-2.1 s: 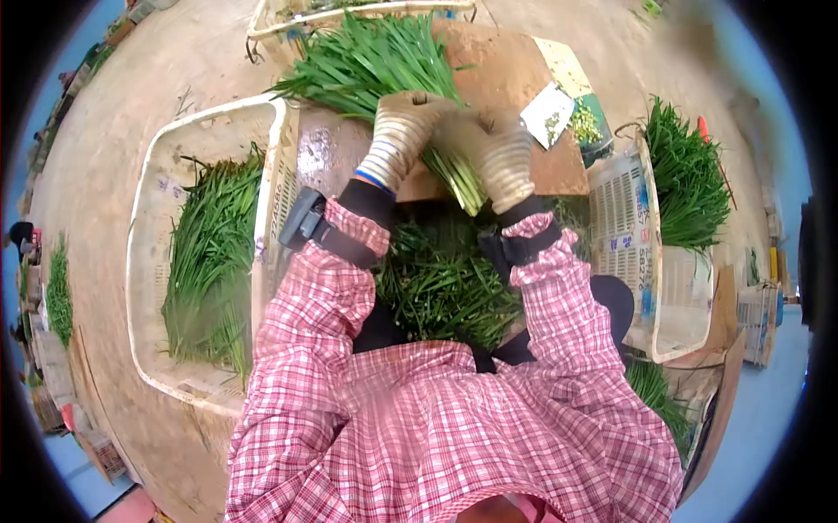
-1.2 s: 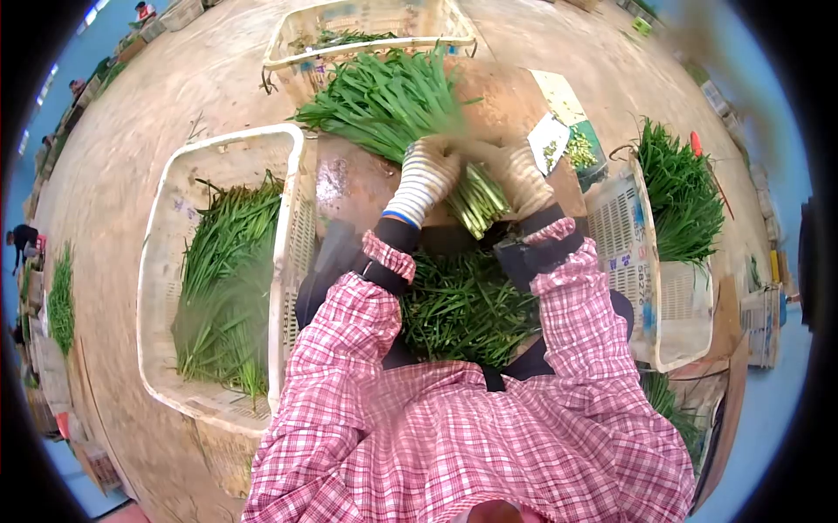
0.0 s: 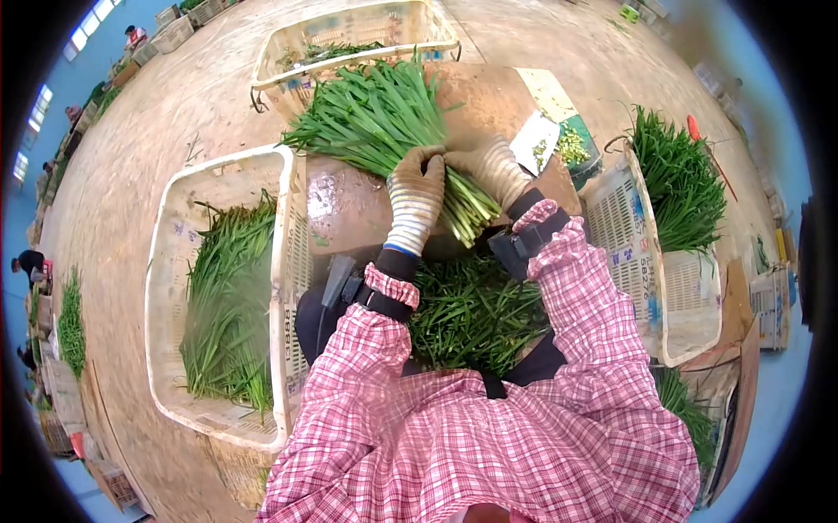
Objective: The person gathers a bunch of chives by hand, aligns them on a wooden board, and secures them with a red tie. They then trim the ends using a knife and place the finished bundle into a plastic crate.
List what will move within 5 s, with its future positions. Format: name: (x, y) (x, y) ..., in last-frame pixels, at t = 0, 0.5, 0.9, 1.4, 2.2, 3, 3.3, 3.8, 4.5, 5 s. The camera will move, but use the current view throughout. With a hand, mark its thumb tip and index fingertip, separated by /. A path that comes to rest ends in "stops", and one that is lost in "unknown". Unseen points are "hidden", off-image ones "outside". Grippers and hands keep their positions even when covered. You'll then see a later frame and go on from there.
red tie: hidden hidden hidden hidden (430, 165) hidden hidden hidden (417, 180) (430, 167)
left hand: (437, 153)/(438, 149) (436, 154)/(429, 152) (435, 157)/(428, 156) (431, 156)/(422, 160) (424, 161)/(414, 164) (436, 153)/(424, 147) (442, 152)/(443, 144) (432, 161)/(435, 137) (433, 152)/(420, 100) (429, 162)/(427, 149)
right hand: (445, 156)/(446, 145) (440, 154)/(440, 146) (441, 153)/(440, 146) (435, 155)/(443, 150) (434, 153)/(441, 148) (442, 158)/(443, 152) (438, 155)/(438, 155) (462, 146)/(455, 142) (449, 156)/(440, 145) (448, 137)/(442, 129)

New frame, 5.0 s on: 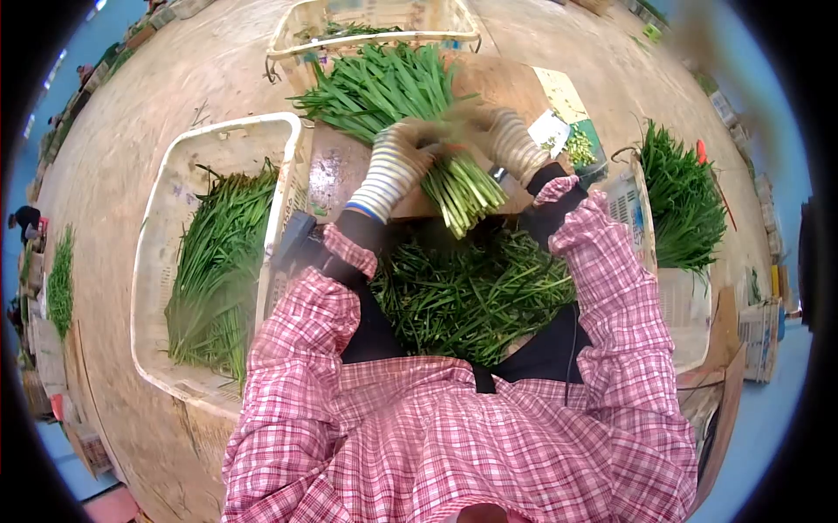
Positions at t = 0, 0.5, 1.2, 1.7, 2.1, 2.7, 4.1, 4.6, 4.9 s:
large bunch of green chives: (406, 110) (402, 111) (399, 114) (409, 120) (396, 113) (410, 118) (408, 126) (410, 125) (422, 122)
cleaver with black handle: (547, 135) (547, 135) (547, 135) (547, 135) (547, 135) (541, 135) (532, 157) (515, 134) (546, 137)
left hand: (439, 143)/(438, 130) (463, 150)/(465, 140) (455, 150)/(450, 145) (373, 101)/(377, 91) (425, 184)/(432, 151) (416, 190)/(466, 128) (488, 168)/(490, 135) (487, 153)/(487, 141) (492, 175)/(490, 132)
right hand: (461, 120)/(455, 112) (456, 143)/(458, 138) (496, 173)/(498, 145) (496, 129)/(497, 127) (415, 119)/(425, 109) (495, 156)/(518, 156) (516, 202)/(519, 208) (495, 189)/(503, 196) (532, 178)/(530, 177)

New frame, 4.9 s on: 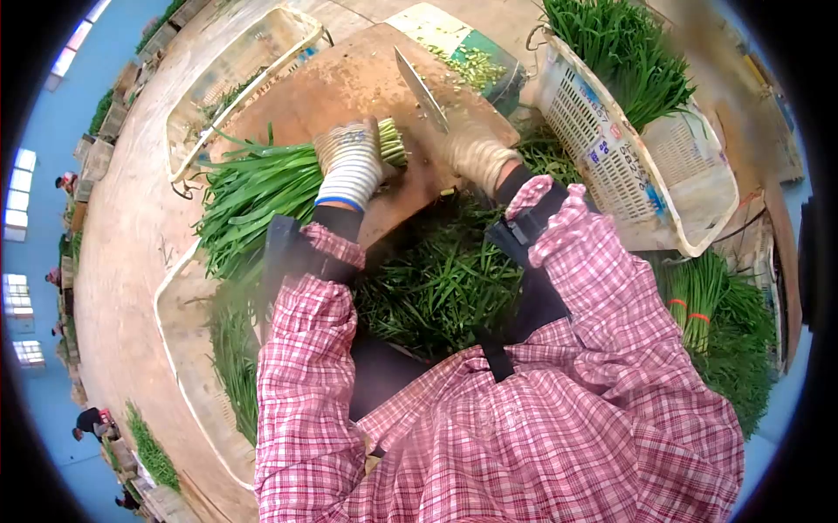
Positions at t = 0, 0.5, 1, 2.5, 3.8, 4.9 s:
large bunch of green chives: (296, 174) (292, 172) (278, 193) (276, 202) (275, 205) (265, 214)
red tie: hidden (323, 163) (329, 171) (335, 171) (337, 172) (334, 183)
cleaver with black handle: (422, 92) (424, 89) (411, 94) (407, 100) stops
left hand: (394, 170)/(368, 128) (352, 189)/(318, 109) (339, 208)/(298, 144) (327, 259)/(325, 235) (335, 219)/(303, 192) (333, 238)/(312, 221)
right hand: (436, 144)/(436, 141) (456, 123)/(449, 103) (431, 114)/(430, 94) (345, 162)/(320, 120) (361, 146)/(352, 141) (349, 193)/(287, 150)

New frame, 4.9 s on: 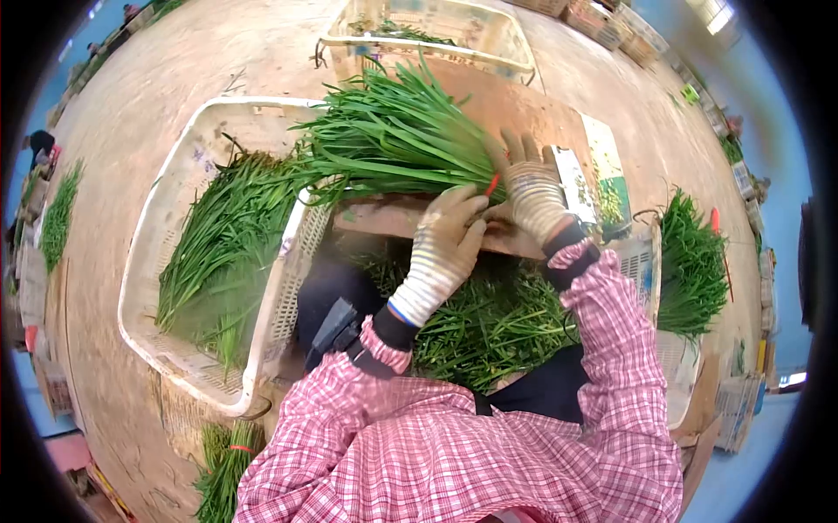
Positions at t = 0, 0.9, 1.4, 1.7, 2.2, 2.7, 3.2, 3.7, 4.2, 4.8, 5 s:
large bunch of green chives: (416, 146) (569, 172) (733, 297) (715, 328) (650, 288) (656, 292) (690, 266) stops
red tie: (494, 184) (578, 297) (721, 363) (697, 359) (611, 316) (619, 317) hidden hidden hidden hidden hidden
single chive stalk: hidden hidden hidden hidden hidden hidden (485, 338) (485, 338) (457, 356) (539, 314) (576, 308)
left hand: (478, 221)/(478, 195) (581, 220)/(580, 205) (753, 348)/(758, 332) (729, 347)/(727, 333) (682, 273)/(686, 249) (681, 281)/(678, 249) (391, 177)/(403, 112) (156, 325)/(155, 301) (164, 302)/(168, 276) (534, 321)/(549, 285) (559, 314)/(564, 297)
right hand: (497, 201)/(498, 131) (609, 279)/(607, 245) (747, 350)/(753, 320) (716, 352)/(723, 340) (630, 306)/(637, 314) (627, 342)/(632, 342) (628, 282)/(619, 266) (477, 313)/(480, 295) (486, 363)/(490, 353) (584, 326)/(599, 322) (614, 321)/(623, 319)

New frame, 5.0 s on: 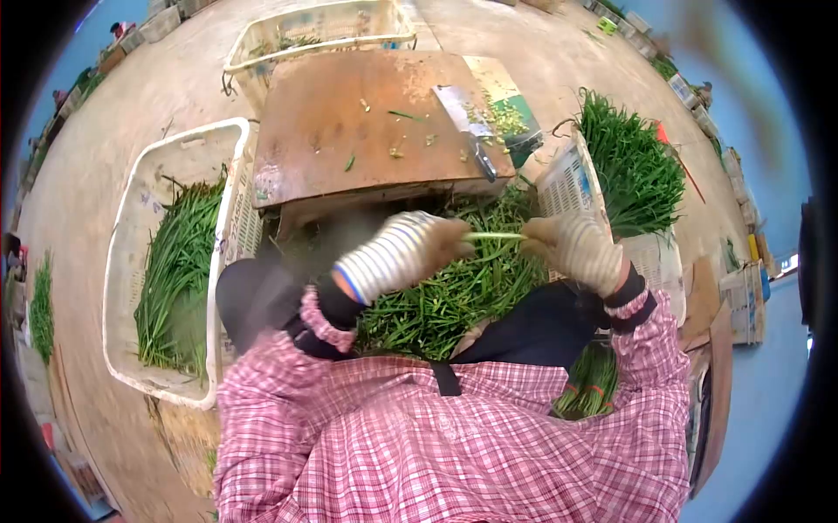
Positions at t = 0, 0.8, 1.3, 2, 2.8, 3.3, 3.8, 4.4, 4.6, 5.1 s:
cleaver with black handle: (465, 120) (479, 141) (382, 133) (481, 114) stops
single chive stalk: (482, 235) (178, 162) (180, 202) (319, 151) (368, 124) (400, 109) stops
red tie: hidden hidden hidden hidden hidden (274, 292) (259, 299) (283, 241) (294, 193) (360, 213)
left hand: (457, 242)/(459, 226) (179, 168)/(176, 170) (170, 208)/(168, 210) (389, 176)/(385, 167) (296, 388)/(296, 380) (285, 300)/(284, 299) (257, 315)/(254, 310) (262, 312)/(256, 307) (275, 286)/(265, 268) (233, 215)/(251, 196)
right hand: (529, 236)/(540, 232) (524, 163)/(517, 139) (428, 144)/(419, 131) (415, 170)/(403, 154) (356, 65)/(337, 76) (437, 134)/(441, 140) (357, 176)/(351, 168) (293, 167)/(294, 173) (388, 116)/(383, 125) (464, 157)/(458, 149)

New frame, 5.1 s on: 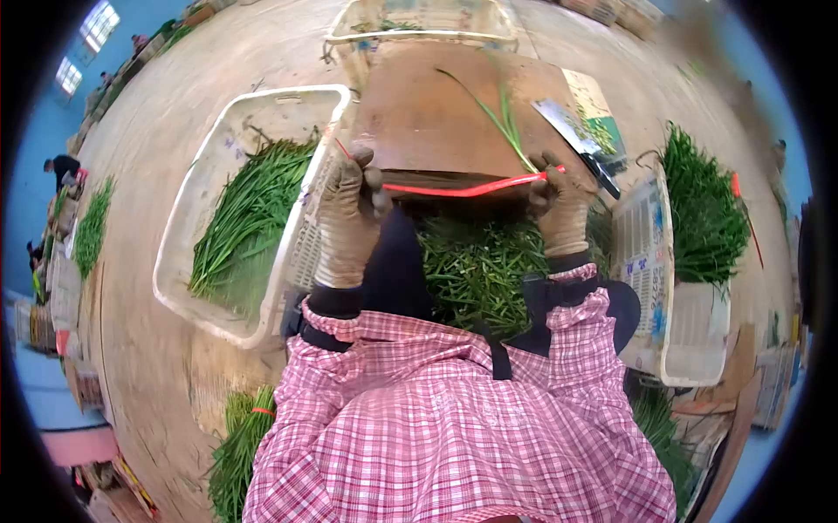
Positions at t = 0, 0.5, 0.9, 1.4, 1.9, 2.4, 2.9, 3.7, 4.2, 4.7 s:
single chive stalk: (505, 127) (505, 127) (511, 105) (509, 24) (447, 94) stops
red tie: (452, 191) (466, 224) (441, 125) (486, 104) (472, 113) (432, 111) stops
handful of loose chives: hidden hidden hidden hidden hidden (213, 208) (224, 234) (210, 230) (188, 262) (184, 161)
left hand: (343, 163)/(361, 152) (395, 201)/(399, 204) (378, 129)/(379, 145) (451, 101)/(444, 112) (444, 112)/(443, 114) (349, 119)/(349, 101) (209, 287)/(184, 265) (205, 279)/(195, 272) (167, 246)/(185, 250) (238, 273)/(227, 258)
right hand: (550, 164)/(545, 156) (537, 183)/(534, 184) (535, 140)/(543, 144) (508, 49)/(514, 57) (483, 116)/(487, 112) (495, 114)/(500, 108) (394, 132)/(388, 127) (211, 224)/(185, 208) (207, 260)/(186, 252) (182, 151)/(183, 142)

